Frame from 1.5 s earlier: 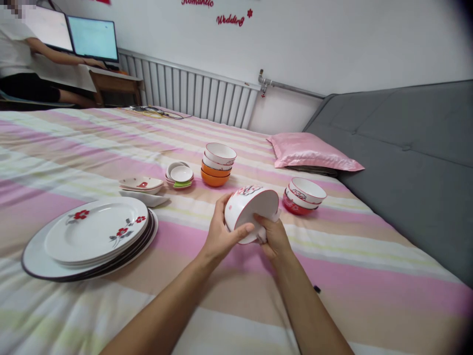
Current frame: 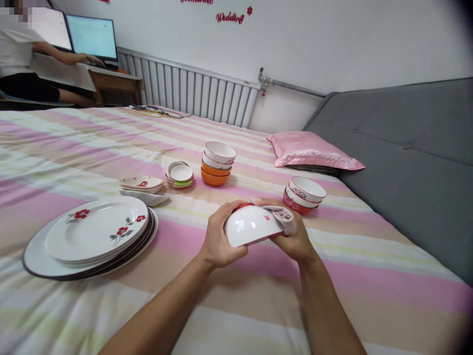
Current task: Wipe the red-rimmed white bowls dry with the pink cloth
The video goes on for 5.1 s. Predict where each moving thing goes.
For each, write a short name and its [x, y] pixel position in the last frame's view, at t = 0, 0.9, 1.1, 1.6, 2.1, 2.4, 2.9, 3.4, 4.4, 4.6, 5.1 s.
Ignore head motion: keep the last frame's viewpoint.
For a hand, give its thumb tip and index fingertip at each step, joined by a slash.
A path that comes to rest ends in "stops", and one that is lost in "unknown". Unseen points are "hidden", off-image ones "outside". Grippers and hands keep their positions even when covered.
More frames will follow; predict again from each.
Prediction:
red-rimmed white bowl: [252, 225] [239, 214] [232, 209] [246, 205] [251, 201] [250, 203] [250, 218] [257, 212] [252, 204] [253, 210] [257, 225]
pale pink cloth: [284, 219] [271, 216] [260, 224] [258, 236] [257, 236] [256, 234] [281, 219] [278, 228] [271, 229] [270, 229] [284, 209]
left hand: [244, 244]/[251, 205] [219, 215]/[225, 197] [211, 210]/[216, 195] [224, 203]/[230, 194] [254, 224]/[234, 192] [236, 204]/[239, 191] [245, 218]/[248, 216] [261, 229]/[245, 199] [266, 238]/[232, 196] [256, 220]/[239, 198] [256, 230]/[255, 213]
right hand: [262, 231]/[257, 206] [250, 219]/[250, 203] [240, 220]/[240, 206] [247, 215]/[251, 204] [251, 219]/[257, 218] [256, 222]/[256, 207] [265, 224]/[265, 218] [264, 216]/[263, 205] unknown

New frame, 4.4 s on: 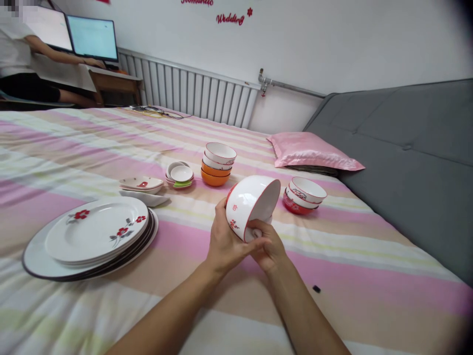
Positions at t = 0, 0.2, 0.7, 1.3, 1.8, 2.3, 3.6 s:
red-rimmed white bowl: [252, 205] [253, 210] [257, 226] [253, 209] [251, 205] [253, 204] [249, 205]
pale pink cloth: [271, 230] [270, 230] [284, 210] [280, 213] [274, 220] [269, 226] [272, 218]
left hand: [266, 239]/[232, 197] [256, 221]/[239, 199] [256, 231]/[255, 213] [254, 220]/[247, 197] [259, 219]/[240, 194] [262, 227]/[239, 200] [253, 219]/[241, 200]

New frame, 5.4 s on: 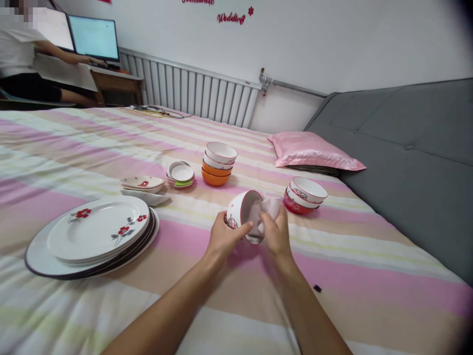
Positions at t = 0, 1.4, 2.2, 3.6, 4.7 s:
red-rimmed white bowl: [244, 214] [250, 217] [258, 218] [243, 212] [247, 212]
pale pink cloth: [265, 213] [271, 208] [255, 225] [254, 206] [252, 220]
left hand: [253, 221]/[237, 214] [259, 233]/[246, 218] [264, 232]/[249, 219] [254, 222]/[238, 211] [258, 225]/[238, 207]
right hand: [262, 212]/[266, 207] [256, 210]/[263, 204] [251, 233]/[248, 237] [253, 228]/[237, 210] [246, 219]/[245, 231]

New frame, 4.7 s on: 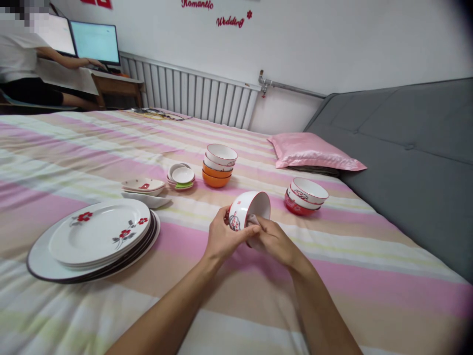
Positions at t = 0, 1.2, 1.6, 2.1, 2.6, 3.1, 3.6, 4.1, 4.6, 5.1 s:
red-rimmed white bowl: [248, 214] [243, 218] [231, 224] [245, 220] [266, 241] [268, 240] [266, 216] [243, 220] [244, 222] [243, 228]
pale pink cloth: [253, 222] [271, 205] [234, 207] [262, 210] [279, 215] [281, 215] [277, 217] [272, 218] [269, 216] [264, 216]
left hand: [259, 227]/[240, 208] [250, 229]/[235, 208] [235, 226]/[227, 213] [253, 236]/[248, 205] [273, 268]/[273, 228] [267, 260]/[278, 233] [258, 220]/[256, 214] [215, 207]/[225, 207] [215, 200]/[219, 218] [223, 202]/[217, 228]
right hand: [248, 221]/[246, 233] [272, 206]/[268, 190] [229, 232]/[223, 215] [259, 210]/[255, 197] [274, 206]/[262, 207] [273, 209]/[268, 209] [287, 210]/[281, 212] [281, 209]/[265, 197] [276, 206]/[263, 194] [277, 206]/[260, 196]

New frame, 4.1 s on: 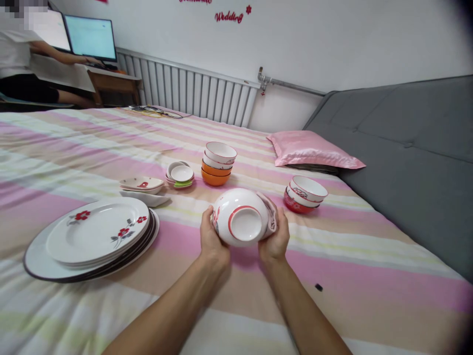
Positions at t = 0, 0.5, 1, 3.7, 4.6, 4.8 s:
pale pink cloth: [271, 216] [268, 214] [264, 214] [267, 208] [242, 198] [251, 193]
left hand: [214, 205]/[224, 205] [214, 198]/[219, 216] [222, 200]/[217, 226] [252, 238]/[237, 199] [241, 222]/[237, 212] [248, 229]/[235, 207]
right hand: [280, 207]/[264, 195] [276, 204]/[262, 193] [276, 204]/[259, 194] [276, 206]/[261, 194] [240, 220]/[231, 204] [247, 215]/[241, 198]

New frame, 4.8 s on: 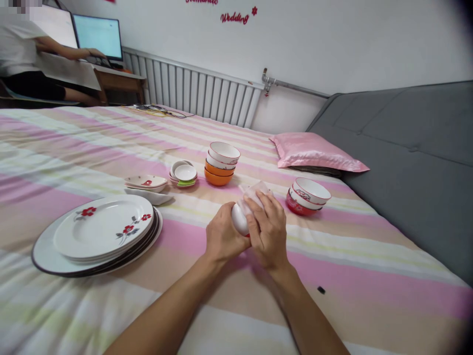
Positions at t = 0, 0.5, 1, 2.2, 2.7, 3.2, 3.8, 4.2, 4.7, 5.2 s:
red-rimmed white bowl: [242, 218] [246, 214] [245, 213] [240, 202] [247, 207] [247, 214] [247, 215] [248, 219] [250, 222] [252, 225]
pale pink cloth: [256, 193] [261, 196] [264, 192] [250, 201] [265, 203] [270, 201] [265, 200] [259, 206] [244, 205] [261, 210]
left hand: [251, 230]/[238, 207] [256, 226]/[237, 209] [245, 212]/[243, 210] [231, 203]/[250, 204] [243, 207]/[252, 209] [246, 212]/[245, 206] [256, 224]/[240, 204] [256, 234]/[243, 207] [253, 232]/[250, 217] [261, 241]/[246, 217]
right hand: [252, 215]/[246, 198] [269, 209]/[259, 191] [265, 213]/[256, 191] [236, 223]/[234, 207] [252, 223]/[253, 204] [266, 214]/[259, 197] [266, 210]/[259, 194] [258, 213]/[251, 198] [239, 225]/[231, 210] [265, 210]/[257, 198]

